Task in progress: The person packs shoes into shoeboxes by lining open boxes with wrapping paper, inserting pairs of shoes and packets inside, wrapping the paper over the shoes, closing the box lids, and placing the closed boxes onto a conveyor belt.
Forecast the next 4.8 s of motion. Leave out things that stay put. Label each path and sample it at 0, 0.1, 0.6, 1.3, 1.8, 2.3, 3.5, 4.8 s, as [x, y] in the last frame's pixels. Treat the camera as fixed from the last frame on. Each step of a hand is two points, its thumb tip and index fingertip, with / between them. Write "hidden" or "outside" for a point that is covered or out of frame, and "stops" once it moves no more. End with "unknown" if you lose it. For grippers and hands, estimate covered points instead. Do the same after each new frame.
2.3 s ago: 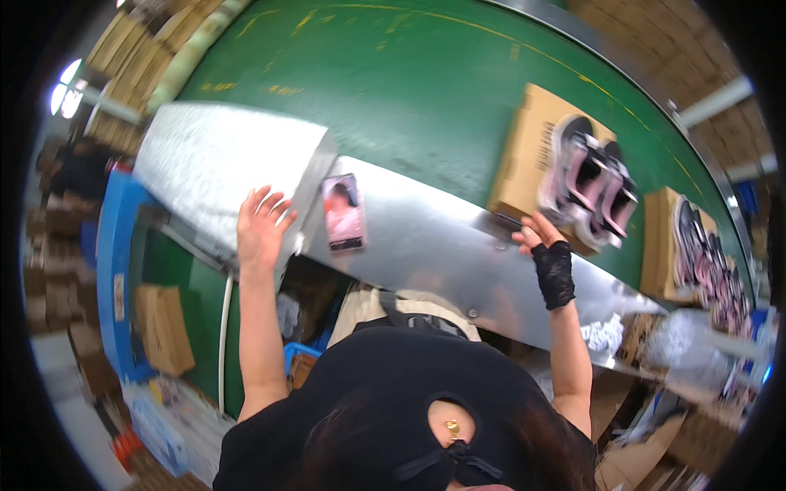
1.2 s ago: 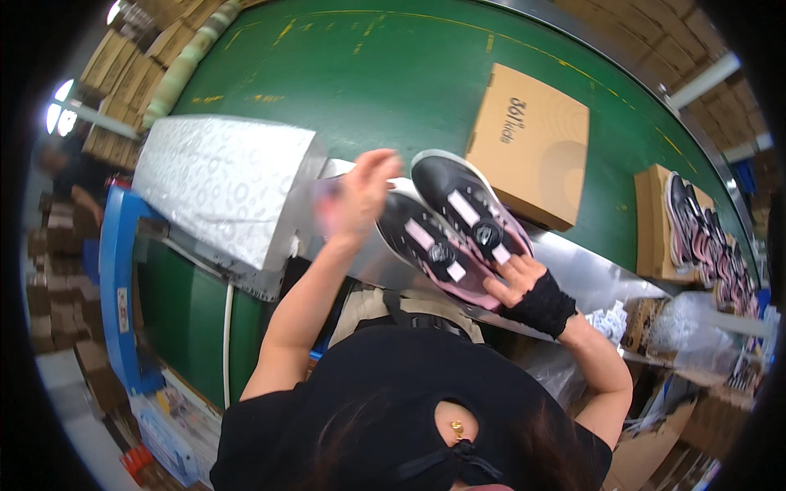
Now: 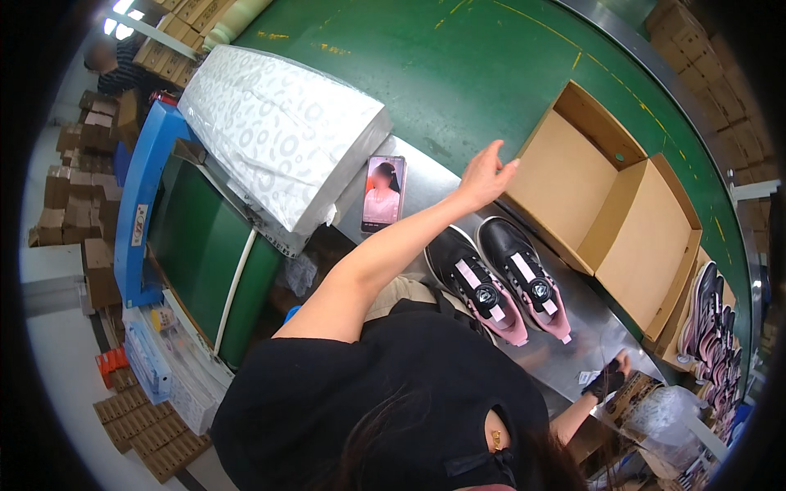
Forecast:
black and pink sneaker: [474, 285] [474, 285] [474, 285] [474, 285] [474, 285] [474, 285] [588, 151] hidden
black and pink sneaker: [523, 276] [523, 276] [523, 276] [523, 276] [523, 276] [523, 276] [523, 276] [546, 239]
small white packet: hidden [609, 381] [606, 366] [536, 203] [536, 203] hidden hidden hidden
patterned wrapping paper sheet: [280, 133] [280, 133] [280, 133] [260, 132] [730, 109] [581, 133] [609, 179] [591, 162]
left hand: [515, 168]/[500, 142] [501, 174]/[489, 153] [332, 134]/[331, 129] [246, 102]/[245, 106] [602, 15]/[594, 29] [571, 200]/[589, 160] [475, 91]/[472, 85] [515, 249]/[531, 208]
right hand: [622, 354]/[626, 354] [599, 360]/[605, 364] [613, 362]/[619, 361] [574, 315]/[583, 314] [561, 267]/[608, 213] [682, 288]/[686, 286] [574, 201]/[578, 203] [581, 286]/[565, 273]

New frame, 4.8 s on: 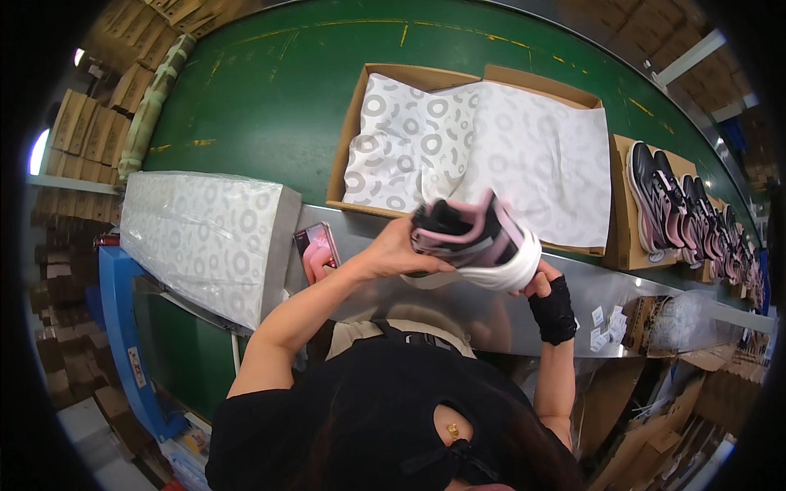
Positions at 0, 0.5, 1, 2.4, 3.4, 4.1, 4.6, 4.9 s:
brown cardboard shoebox: [467, 160] [467, 160] [453, 136] [215, 222] [204, 402] hidden hidden hidden
black and pink sneaker: [476, 243] [429, 138] [468, 142] hidden hidden hidden hidden hidden
black and pink sneaker: [645, 196] [645, 196] [645, 196] [645, 196] [645, 196] [645, 196] [618, 200] [556, 217]
black and pink sneaker: [669, 200] [669, 200] [669, 200] [669, 200] [669, 200] [669, 200] [647, 199] [603, 208]
small white packet: hidden hidden hidden hidden [539, 292] [408, 270] [373, 270] [376, 235]
left hand: [447, 271]/[449, 222] [428, 141]/[420, 153] [364, 145]/[376, 142] [174, 294]/[185, 272] [358, 268]/[364, 256] [421, 261]/[428, 260] [380, 259]/[387, 258] [380, 224]/[384, 216]
right hand: [530, 271]/[512, 264] [488, 284]/[483, 274] [502, 216]/[511, 193] [535, 252]/[546, 227] [542, 302]/[546, 299] [609, 228]/[626, 214] [626, 220]/[641, 215] [576, 272]/[601, 254]

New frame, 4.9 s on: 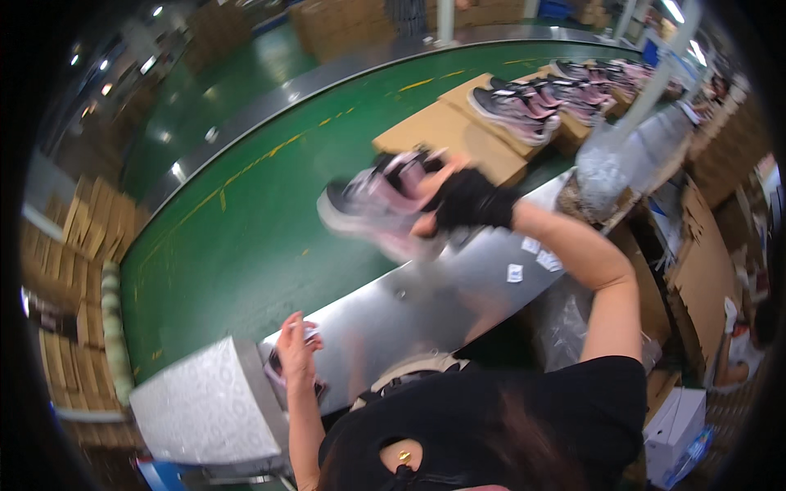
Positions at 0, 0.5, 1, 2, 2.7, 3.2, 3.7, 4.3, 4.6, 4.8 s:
brown cardboard shoebox: [448, 145] [448, 145] [394, 175] [326, 239] [301, 235] stops
black and pink sneaker: [375, 218] [384, 354] [384, 354] [384, 354] [384, 354] [384, 354] [384, 354] [323, 343] [362, 175] [357, 191]
black and pink sneaker: [411, 178] [378, 313] stops
small white packet: [309, 333] [357, 293] [338, 248] [337, 272] [337, 272] [337, 272] [337, 272] [337, 272] hidden hidden
patterned wrapping paper sheet: [199, 405] [199, 405] [199, 405] [201, 417] [134, 373] [258, 258] [322, 220] [319, 204] [299, 221] [290, 232]
left hand: [297, 322]/[299, 315] [356, 283]/[356, 278] [350, 245]/[343, 232] [233, 406]/[219, 410] [121, 319]/[124, 313] [307, 233]/[278, 211] [241, 294]/[247, 310] [261, 295]/[272, 302] [252, 305]/[263, 315] [247, 305]/[263, 318]
right hand: [424, 235]/[434, 206] [398, 266]/[399, 252] [388, 216]/[384, 192] [349, 289]/[334, 280] [322, 318]/[291, 288] [424, 153]/[429, 149] [486, 197]/[500, 191] [376, 333]/[386, 323] [385, 175]/[373, 183] [383, 185]/[371, 192]

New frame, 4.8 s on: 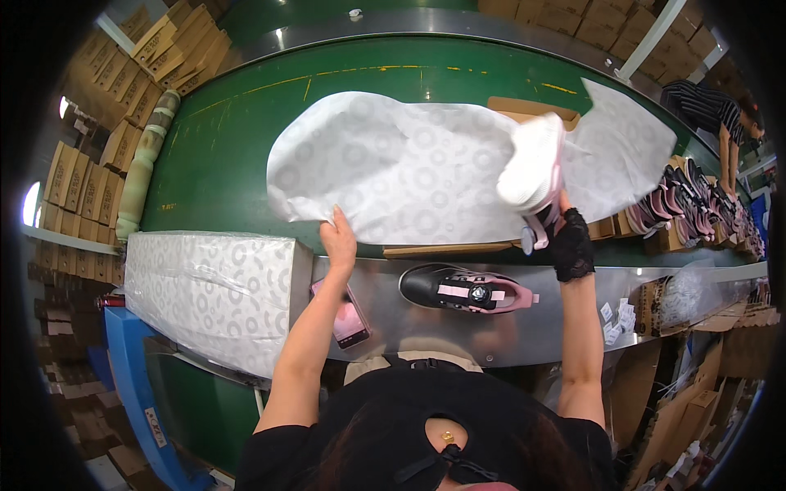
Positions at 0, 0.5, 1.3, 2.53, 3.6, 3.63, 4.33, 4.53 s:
brown cardboard shoebox: [485, 190] [485, 190] [485, 190] [448, 167] [234, 240] [210, 265] [219, 466] [219, 466]
patterned wrapping paper sheet: [448, 169] [474, 168] [462, 176] hidden hidden hidden hidden hidden
brown cardboard shoebox: [621, 188] [621, 188] [621, 188] [621, 188] [579, 177] [574, 172] [528, 198] [528, 198]
black and pink sneaker: [636, 189] [636, 189] [636, 189] [636, 189] [636, 189] [636, 189] [636, 189] [508, 174]
black and pink sneaker: [651, 182] [651, 182] [651, 182] [651, 182] [651, 182] [651, 182] [651, 182] [549, 164]
left hand: [338, 207]/[345, 228] [423, 223]/[419, 206] [446, 306]/[443, 266] [355, 186]/[362, 188] [190, 351]/[204, 324] [186, 365]/[196, 341] [260, 317]/[268, 307] [326, 294]/[328, 285]
right hand: [566, 194]/[546, 189] [420, 233]/[422, 220] [517, 291]/[511, 289] [501, 246]/[494, 221] [587, 227]/[600, 233] [587, 226]/[598, 233] [539, 245]/[556, 219] [524, 235]/[540, 200]

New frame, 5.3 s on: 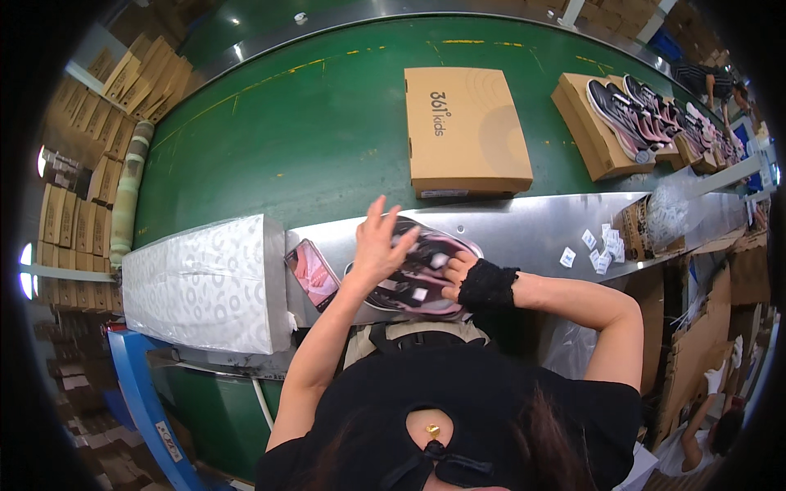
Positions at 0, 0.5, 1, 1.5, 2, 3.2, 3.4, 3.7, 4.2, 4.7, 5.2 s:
brown cardboard shoebox: [467, 131] [464, 127] [457, 133] [444, 138] [441, 141] [426, 105] stops
black and pink sneaker: [411, 292] [416, 286] [416, 286] [416, 286] [416, 286] [416, 286] [416, 286] [403, 287] [424, 108] [436, 103] hidden
small white packet: [567, 257] [567, 257] [572, 219] [529, 213] [376, 148] hidden hidden hidden hidden hidden hidden
patterned wrapping paper sheet: [196, 285] [196, 285] [196, 285] [196, 285] [203, 293] [457, 135] [451, 145] [492, 138] [469, 99] [408, 120] [406, 122]
left hand: [414, 232]/[398, 212] [418, 218]/[389, 192] [407, 205]/[392, 197] [257, 254]/[252, 247] [207, 296]/[212, 298] [348, 174]/[332, 139] [296, 178]/[282, 190] [350, 178]/[354, 190] [300, 156]/[295, 167] [268, 164]/[263, 176] [377, 143]/[371, 134]
right hand: [456, 296]/[456, 289] [459, 190]/[458, 158] [564, 218]/[574, 214] [536, 203]/[537, 197] [419, 219]/[410, 189] [613, 153]/[618, 174] [597, 187]/[612, 203] [443, 302]/[445, 293] [468, 132]/[464, 143] [464, 115]/[466, 134] [417, 160]/[418, 136]

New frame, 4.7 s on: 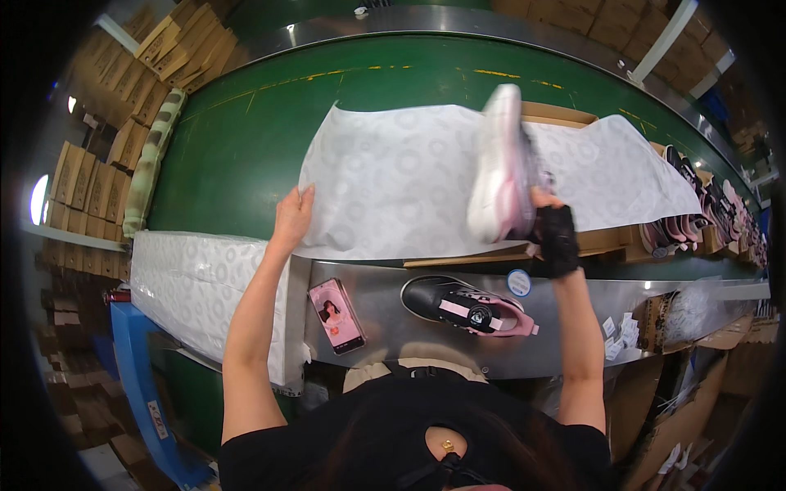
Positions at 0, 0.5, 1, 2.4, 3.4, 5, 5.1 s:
brown cardboard shoebox: [516, 190] [516, 190] [516, 190] [434, 173] [367, 205] hidden hidden
pair of black and pink sneakers: [661, 215] [661, 215] [661, 215] [661, 215] [661, 215] [661, 215] [601, 213]
left hand: [312, 189]/[304, 197] [435, 195]/[429, 179] [448, 296]/[446, 260] [349, 192]/[360, 192] [290, 269]/[315, 253] unknown
right hand: [534, 191]/[529, 211] [471, 220]/[479, 195] [526, 313]/[524, 308] [499, 249]/[488, 218] [522, 256]/[535, 224] [611, 259]/[627, 238] [608, 256]/[626, 228]

